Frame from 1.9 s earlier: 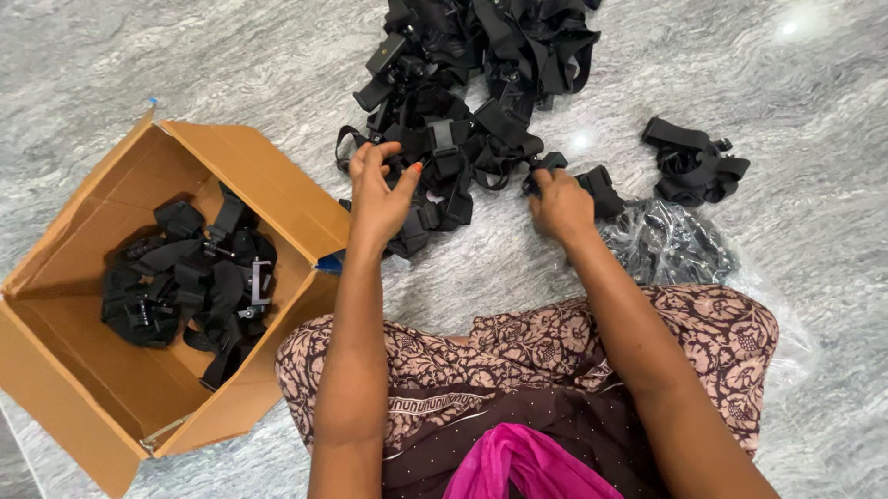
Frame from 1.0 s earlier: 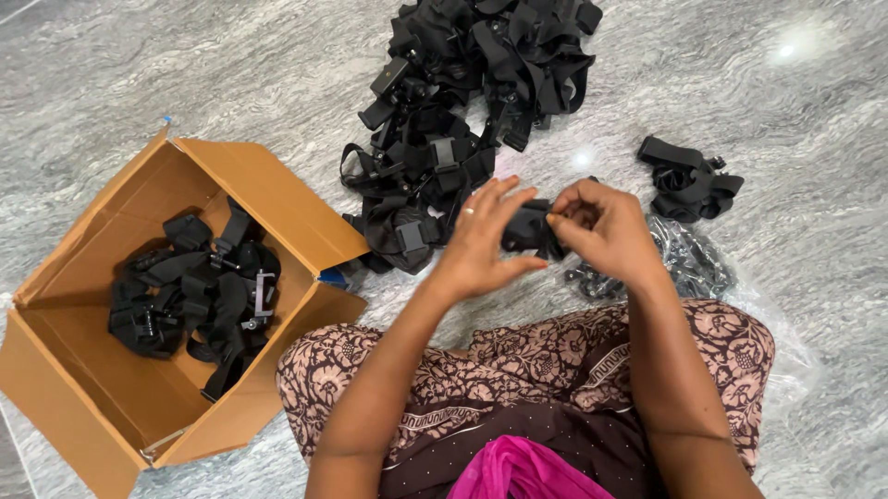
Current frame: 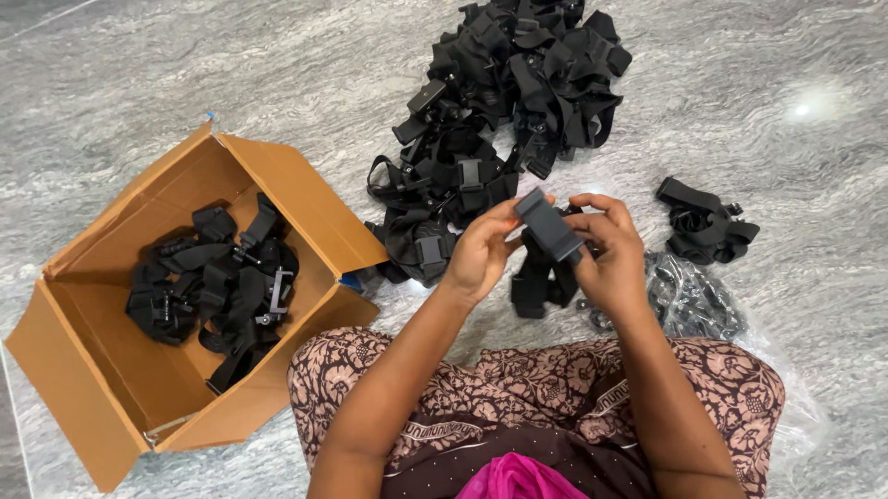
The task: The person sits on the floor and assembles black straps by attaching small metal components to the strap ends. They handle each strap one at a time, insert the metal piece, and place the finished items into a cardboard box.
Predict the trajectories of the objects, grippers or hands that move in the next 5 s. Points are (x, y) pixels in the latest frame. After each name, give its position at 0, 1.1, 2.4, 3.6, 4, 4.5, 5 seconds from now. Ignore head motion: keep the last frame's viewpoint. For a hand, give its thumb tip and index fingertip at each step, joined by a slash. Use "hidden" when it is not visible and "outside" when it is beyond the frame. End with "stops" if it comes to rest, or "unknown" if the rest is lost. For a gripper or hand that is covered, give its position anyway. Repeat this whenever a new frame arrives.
black head strap with phone clamp mount: (549, 247) (526, 247) stops
left hand: (513, 221)/(535, 201) (543, 257)/(526, 188) (541, 279)/(525, 182) (545, 306)/(525, 182) (548, 301)/(524, 178) stops
right hand: (572, 243)/(564, 222) (554, 230)/(564, 232) (572, 227)/(561, 253) (577, 230)/(564, 223) (583, 229)/(573, 214) (582, 228)/(570, 216) (569, 242)/(567, 213)

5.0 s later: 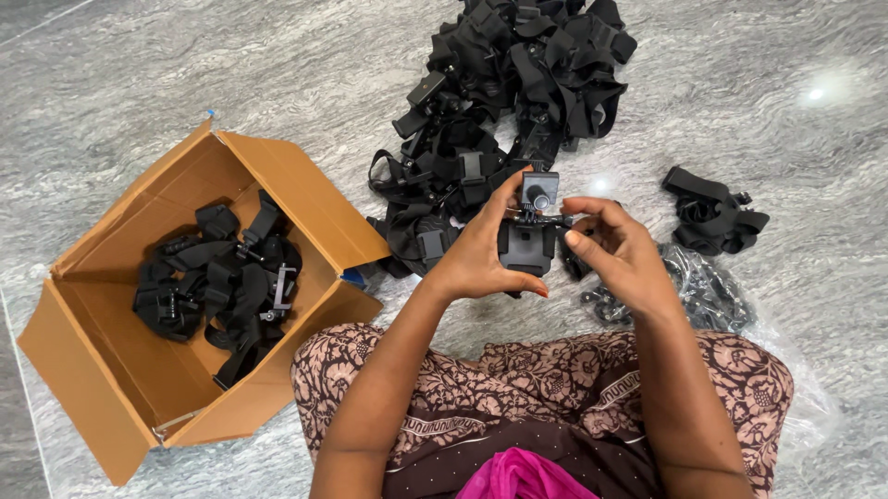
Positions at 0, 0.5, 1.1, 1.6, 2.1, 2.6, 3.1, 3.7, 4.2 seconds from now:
left hand: (550, 295)/(525, 168) (521, 216)/(523, 190) (520, 214)/(522, 189) (518, 213)/(520, 189) (519, 214)/(521, 191) (520, 215)/(522, 192) (522, 217)/(524, 194) (520, 215)/(524, 195) (526, 244)/(519, 197)
right hand: (570, 236)/(567, 207) (561, 246)/(557, 227) (561, 246)/(560, 220) (560, 246)/(560, 220) (565, 242)/(562, 218) (564, 238)/(554, 224) (564, 243)/(557, 236) (555, 251)/(560, 217) (572, 225)/(566, 248)

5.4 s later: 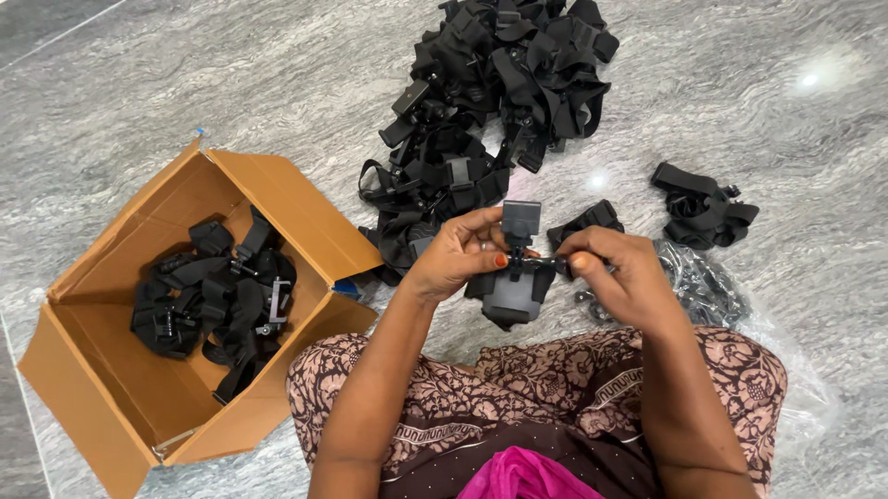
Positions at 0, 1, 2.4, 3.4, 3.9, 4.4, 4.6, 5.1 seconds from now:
left hand: (505, 264)/(517, 213) (502, 244)/(514, 203) (512, 244)/(521, 201) (509, 243)/(520, 203) (506, 247)/(516, 204) (506, 239)/(515, 198) (502, 239)/(512, 198) (505, 247)/(512, 215)
right hand: (568, 261)/(562, 248) (564, 256)/(562, 240) (573, 233)/(580, 248) (563, 253)/(565, 238) (573, 248)/(580, 252) (566, 250)/(565, 224) (554, 260)/(555, 223) (551, 238)/(557, 249)

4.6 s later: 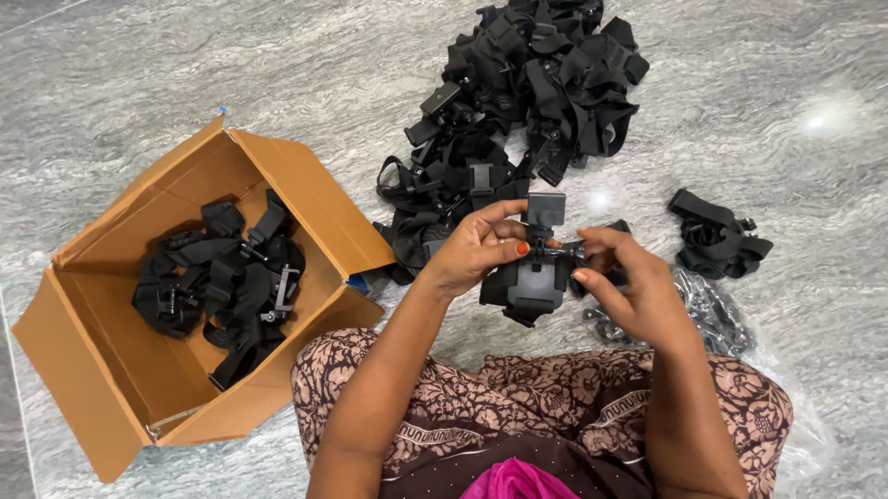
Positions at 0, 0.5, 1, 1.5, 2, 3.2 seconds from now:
left hand: (525, 248)/(537, 208) (527, 256)/(538, 225) (531, 247)/(538, 204) (542, 258)/(535, 214) (556, 261)/(538, 201) (561, 304)/(564, 235)
right hand: (576, 274)/(580, 237) (574, 251)/(577, 263) (555, 271)/(570, 254) (573, 253)/(583, 237) (577, 249)/(586, 234) (566, 270)/(591, 275)

